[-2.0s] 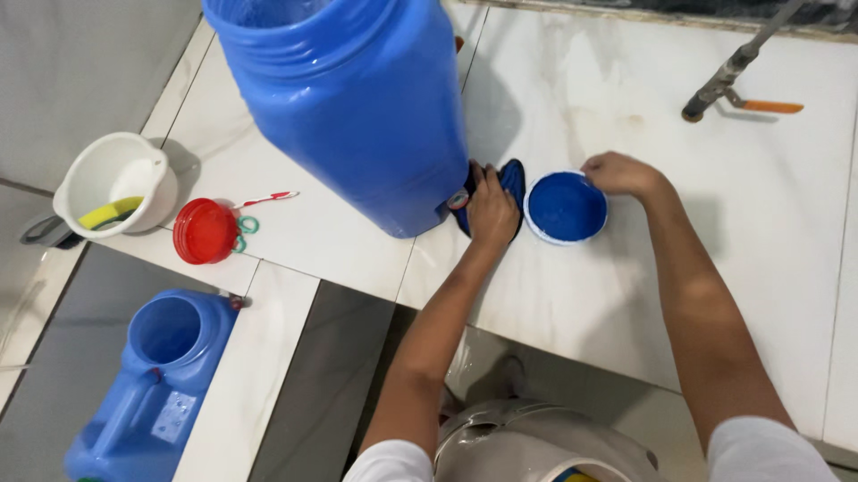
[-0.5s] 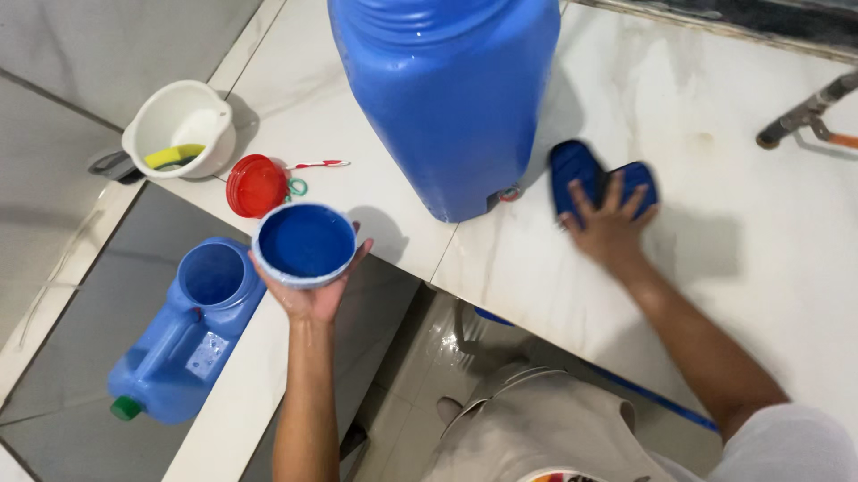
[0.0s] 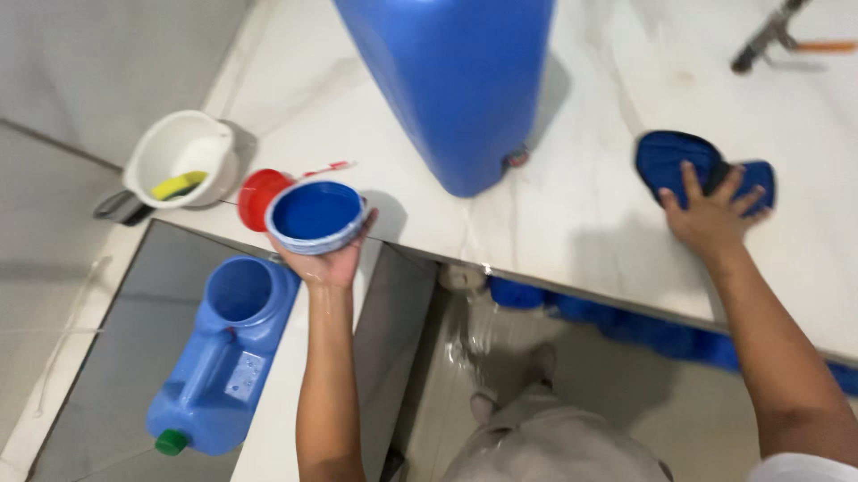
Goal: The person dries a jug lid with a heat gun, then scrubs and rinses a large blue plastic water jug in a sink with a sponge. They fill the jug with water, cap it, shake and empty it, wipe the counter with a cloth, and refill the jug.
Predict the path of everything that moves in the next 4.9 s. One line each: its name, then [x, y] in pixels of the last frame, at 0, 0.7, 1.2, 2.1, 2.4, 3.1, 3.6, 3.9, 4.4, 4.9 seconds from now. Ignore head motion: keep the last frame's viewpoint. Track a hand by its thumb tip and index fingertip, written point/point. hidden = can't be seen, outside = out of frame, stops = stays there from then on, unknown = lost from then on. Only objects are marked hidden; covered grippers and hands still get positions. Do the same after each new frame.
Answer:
blue jug lid with white seal: [316, 214] [262, 83] outside outside outside outside outside outside outside outside
dark blue cloth with black trim: [701, 174] [746, 4] stops
left hand: [265, 223]/[305, 185] [172, 111]/[234, 49] outside outside outside outside outside outside outside outside
right hand: [655, 191]/[679, 160] [485, 31]/[481, 11] [508, 55]/[515, 17] [470, 40]/outside [482, 41]/outside [524, 56]/[529, 16] outside outside outside outside

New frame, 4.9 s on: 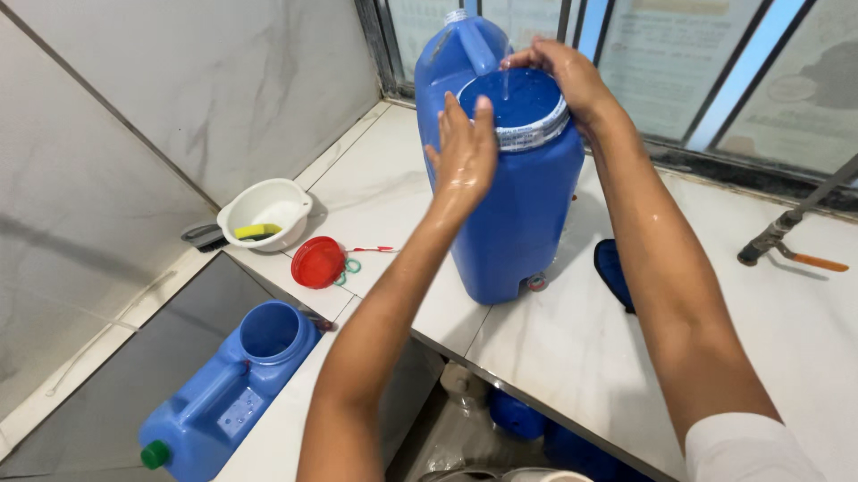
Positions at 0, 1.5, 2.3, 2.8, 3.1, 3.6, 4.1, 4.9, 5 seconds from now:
large blue water jug with spigot: [509, 187] [503, 186] [523, 267] [567, 319] [605, 412] outside outside outside outside
blue jug lid with white seal: [513, 107] [511, 119] [497, 184] [547, 198] [594, 307] outside outside outside outside
left hand: [474, 104]/[445, 93] [481, 75]/[506, 36] [457, 121]/[447, 110] unknown
right hand: [546, 38]/[513, 59] [567, 249]/[538, 250] [577, 310]/[549, 305] [590, 327]/[565, 331] [627, 411]/[582, 398] outside outside outside outside

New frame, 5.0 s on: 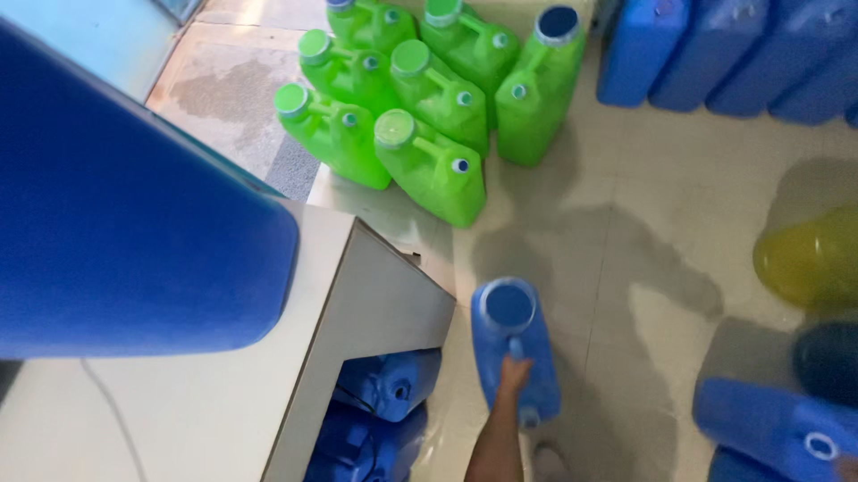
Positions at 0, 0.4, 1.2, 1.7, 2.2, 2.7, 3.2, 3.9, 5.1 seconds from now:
large blue water jug with spigot: [515, 355] [517, 229] hidden hidden hidden hidden hidden hidden hidden
blue jug lid with white seal: [508, 305] [516, 170] hidden hidden hidden hidden hidden hidden hidden
left hand: [543, 342]/[534, 337] [458, 379]/[457, 359] outside outside outside outside outside outside unknown
right hand: [764, 421]/[764, 421] [650, 378]/[658, 365] outside outside outside outside outside outside unknown

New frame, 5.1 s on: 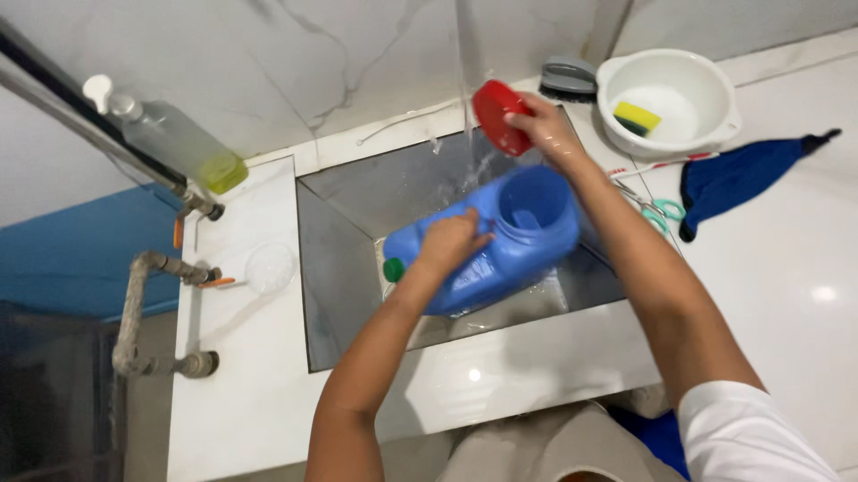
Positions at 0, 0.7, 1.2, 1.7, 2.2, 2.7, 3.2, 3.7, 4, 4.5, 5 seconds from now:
large blue water jug with small green cap: [485, 244] [466, 216] [458, 223] [475, 213] [431, 236] [469, 222] [427, 235] [319, 216] [307, 206] [442, 221] [489, 215]
red jug lid: [501, 116] [692, 227] stops
left hand: [491, 238]/[469, 223] [461, 175]/[442, 168] [436, 178]/[417, 166] [459, 155]/[456, 153] [382, 229]/[373, 241] [454, 207]/[438, 190] [399, 252]/[390, 244] [255, 219]/[224, 243] [222, 202]/[197, 229] [423, 203]/[403, 205] [503, 173]/[484, 144]
right hand: [504, 117]/[501, 95] [617, 180]/[624, 177] [463, 105]/[455, 123] [455, 104]/[450, 115] [458, 130]/[460, 137] [448, 103]/[442, 115] [451, 106]/[448, 120] [452, 156]/[445, 153] [443, 139]/[447, 150] [446, 99]/[435, 112] [445, 98]/[427, 112]

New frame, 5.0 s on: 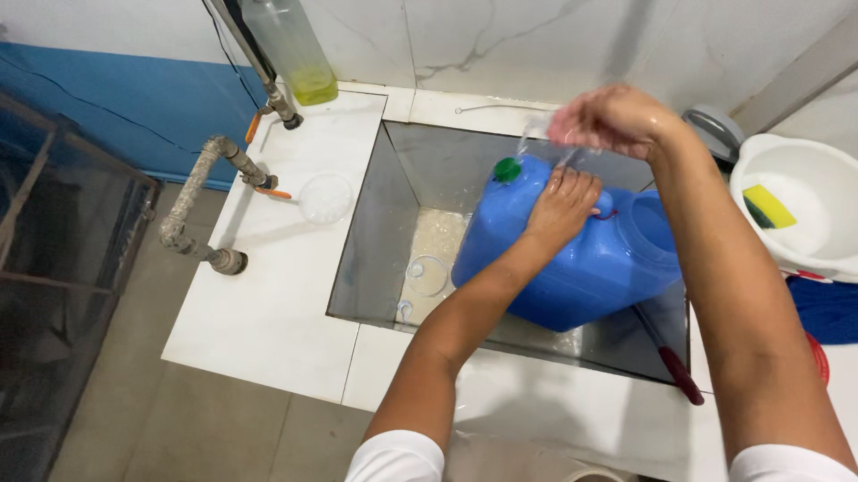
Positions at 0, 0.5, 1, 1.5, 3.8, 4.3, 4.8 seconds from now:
large blue water jug with small green cap: [570, 248] [533, 236] [521, 231] [524, 182] [455, 104] [549, 151] [628, 165]
left hand: [600, 209]/[596, 174] [546, 190]/[523, 197] [399, 224]/[410, 237] [352, 227]/[383, 228] [269, 181]/[287, 176] [379, 57]/[390, 15] [263, 146]/[264, 148]
right hand: [586, 114]/[560, 121] [548, 186]/[546, 155] [529, 185]/[536, 131] [606, 51]/[641, 40] outside/[646, 1] [588, 181]/[570, 176] [561, 224]/[547, 218]

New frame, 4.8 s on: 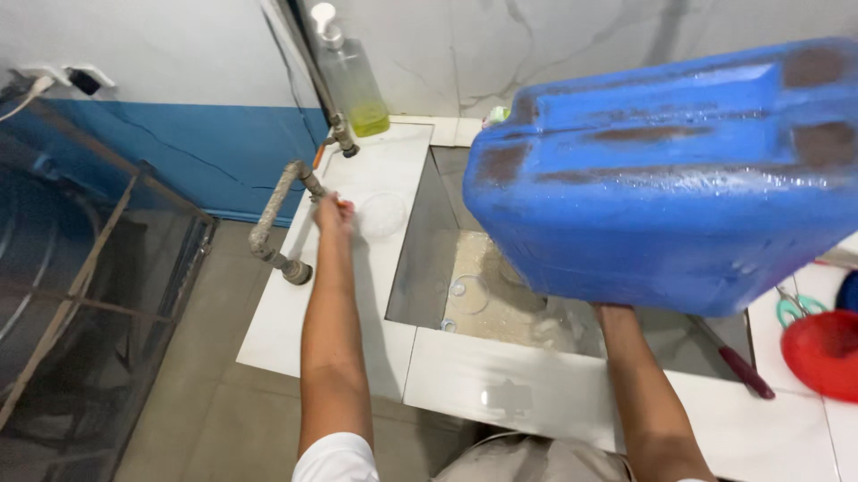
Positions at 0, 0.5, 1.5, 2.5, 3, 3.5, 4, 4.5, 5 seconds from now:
large blue water jug with small green cap: [664, 174] [680, 206] [675, 225] [597, 162] [494, 128] [669, 166] outside outside outside
orange valve lever on bent pipe: [341, 205] [307, 190] [312, 193] [347, 213] [347, 213] [347, 213] [347, 213] hidden hidden
left hand: [327, 171]/[326, 174] [318, 180]/[303, 172] [328, 193]/[300, 172] [460, 196]/[486, 179] [393, 173]/[427, 155] [522, 152]/[558, 139] [856, 309]/[822, 222] outside outside
right hand: [601, 233]/[586, 230] [607, 241]/[594, 237] [607, 240]/[595, 234] [629, 202]/[613, 190] [636, 224]/[633, 208] [778, 293]/[761, 274] outside unknown

